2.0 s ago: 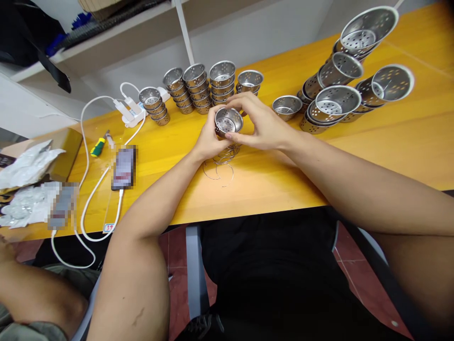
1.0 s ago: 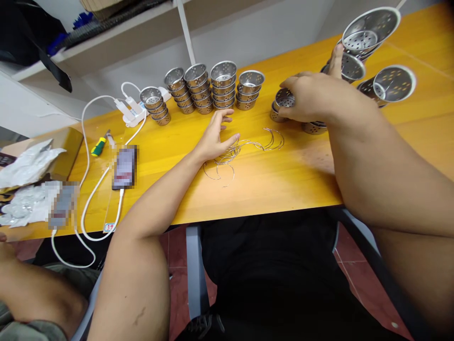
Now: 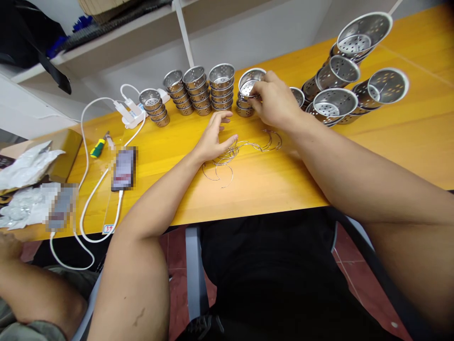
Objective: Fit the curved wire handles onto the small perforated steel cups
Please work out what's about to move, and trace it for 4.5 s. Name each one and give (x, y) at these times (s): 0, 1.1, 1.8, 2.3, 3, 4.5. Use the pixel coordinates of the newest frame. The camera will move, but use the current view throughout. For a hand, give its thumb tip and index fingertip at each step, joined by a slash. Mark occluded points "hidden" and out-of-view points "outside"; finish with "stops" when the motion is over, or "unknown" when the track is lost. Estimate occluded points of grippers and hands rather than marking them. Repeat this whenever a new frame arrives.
small perforated steel cup: (251, 83) (219, 118) (216, 115) (214, 116) (214, 117) (220, 120)
curved wire handle: hidden hidden (228, 149) (229, 145) (226, 134) (231, 105)
left hand: (233, 139)/(232, 116) (231, 120)/(218, 111) (226, 123)/(214, 109) (222, 126)/(207, 104) (231, 126)/(214, 104) (233, 131)/(219, 107)
right hand: (240, 92)/(238, 101) (238, 157)/(234, 150) (232, 151)/(233, 155) (232, 147)/(233, 148) (223, 143)/(229, 138) (231, 109)/(236, 107)

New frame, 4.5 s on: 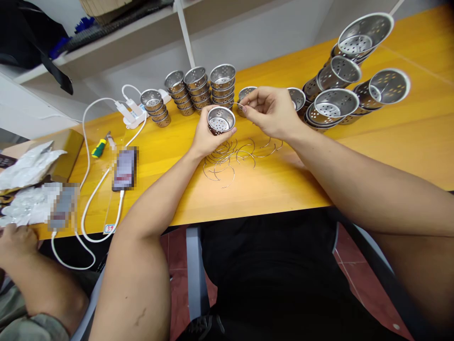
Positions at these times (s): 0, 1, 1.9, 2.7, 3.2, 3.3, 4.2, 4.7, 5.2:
small perforated steel cup: (221, 120) (227, 124) (226, 124) (220, 120) (228, 123) (232, 126) (290, 94) (294, 94) (294, 94)
small perforated steel cup: (247, 93) (247, 93) (247, 93) (247, 93) (247, 93) (247, 93) (247, 93) (246, 99) (244, 102)
curved wire handle: (232, 105) (232, 112) (229, 123) (226, 120) (228, 121) (232, 123) hidden hidden hidden
left hand: (234, 131)/(220, 107) (238, 143)/(227, 109) (236, 139)/(230, 114) (231, 131)/(219, 106) (235, 140)/(224, 106) (240, 143)/(227, 105) (236, 140)/(228, 110) stops
right hand: (232, 109)/(237, 107) (226, 118)/(230, 115) (226, 129)/(237, 124) (223, 135)/(225, 123) (223, 143)/(218, 118) (227, 147)/(219, 111) (283, 115)/(280, 92) (238, 111)/(233, 95) (237, 111)/(240, 115)

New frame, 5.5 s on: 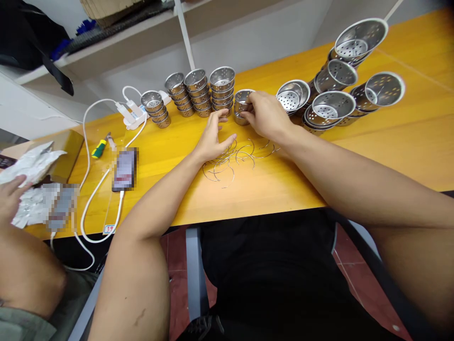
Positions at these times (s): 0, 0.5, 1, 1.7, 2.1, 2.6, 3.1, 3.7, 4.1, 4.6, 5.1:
small perforated steel cup: (244, 101) (221, 121) (208, 116) (215, 115) (214, 115) (214, 117) (214, 114) (214, 116) (218, 119) (221, 120) (226, 125)
curved wire handle: hidden hidden hidden (225, 148) (228, 145) (228, 142) (231, 137) (232, 110) (232, 106) (231, 108) (232, 113)
left hand: (232, 139)/(226, 109) (230, 132)/(213, 98) (218, 121)/(202, 99) (224, 125)/(206, 99) (226, 123)/(211, 96) (227, 126)/(213, 100) (223, 126)/(207, 98) (227, 129)/(211, 103) (230, 131)/(216, 108) (234, 137)/(221, 107) (241, 142)/(227, 109)
right hand: (236, 111)/(239, 110) (231, 132)/(224, 123) (219, 177)/(215, 153) (229, 150)/(228, 153) (232, 146)/(230, 148) (232, 144)/(229, 147) (233, 144)/(234, 139) (230, 116)/(230, 113) (229, 114)/(235, 110) (228, 117)/(231, 117) (225, 120)/(227, 119)

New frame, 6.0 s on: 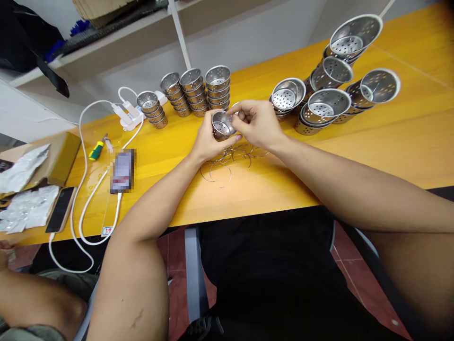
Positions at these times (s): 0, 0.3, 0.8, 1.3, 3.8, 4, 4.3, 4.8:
small perforated steel cup: (223, 125) (222, 126) (223, 126) (223, 126) (347, 59) stops
small perforated steel cup: (236, 113) (236, 113) (236, 113) (236, 113) (236, 113) (236, 113) (236, 113) (223, 117)
curved wire handle: (226, 117) (224, 124) (224, 127) (224, 126) hidden hidden hidden hidden
left hand: (238, 142)/(223, 112) (232, 138)/(227, 116) (233, 140)/(227, 117) (233, 140)/(227, 116) (228, 137)/(225, 114) stops
right hand: (220, 120)/(223, 118) (220, 118)/(224, 122) (225, 124)/(232, 123) (222, 128)/(231, 125) (322, 83)/(336, 54) unknown

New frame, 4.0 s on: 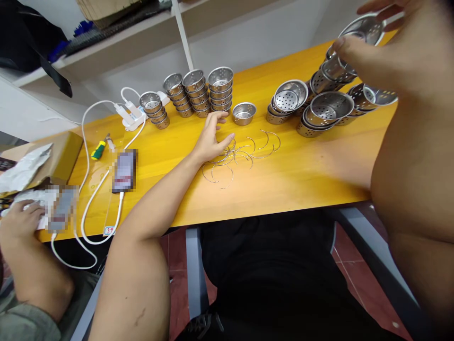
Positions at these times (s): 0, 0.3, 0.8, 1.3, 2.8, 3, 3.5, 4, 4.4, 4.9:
small perforated steel cup: (244, 114) (244, 114) (228, 118) (221, 122) (217, 120) (217, 121) (219, 122) (221, 121) (220, 125) (226, 126)
curved wire handle: hidden hidden hidden hidden (234, 143) (233, 141) (238, 132) (236, 113) (233, 111) (231, 113)
left hand: (231, 138)/(227, 115) (231, 138)/(226, 114) (233, 137)/(222, 107) (224, 138)/(215, 102) (228, 130)/(209, 97) (229, 128)/(209, 97) (229, 132)/(211, 101) (230, 136)/(216, 102) (232, 137)/(222, 110) (234, 137)/(225, 110)

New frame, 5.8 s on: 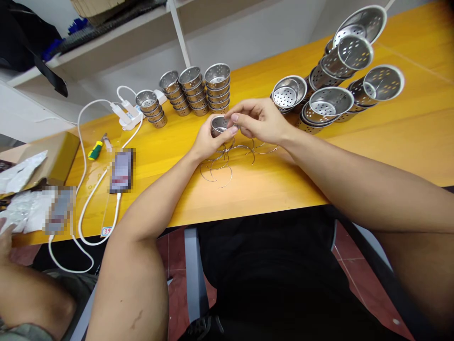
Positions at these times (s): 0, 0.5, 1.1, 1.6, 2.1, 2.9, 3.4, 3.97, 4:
small perforated steel cup: (222, 127) (225, 127) (225, 127) (220, 122) (223, 123) (284, 82) (282, 92) (284, 84) (284, 84)
left hand: (233, 132)/(228, 120) (236, 143)/(231, 118) (238, 141)/(231, 118) (235, 133)/(223, 109) (232, 139)/(223, 109) (236, 142)/(227, 109) (234, 142)/(229, 113) (235, 144)/(232, 120) (235, 144)/(232, 120)
right hand: (223, 119)/(225, 122) (228, 127)/(235, 126) (226, 131)/(233, 127) (224, 133)/(227, 115) (222, 142)/(220, 129) (258, 114)/(270, 63) (270, 120)/(273, 71) (278, 108)/(276, 85) (278, 108)/(275, 85)

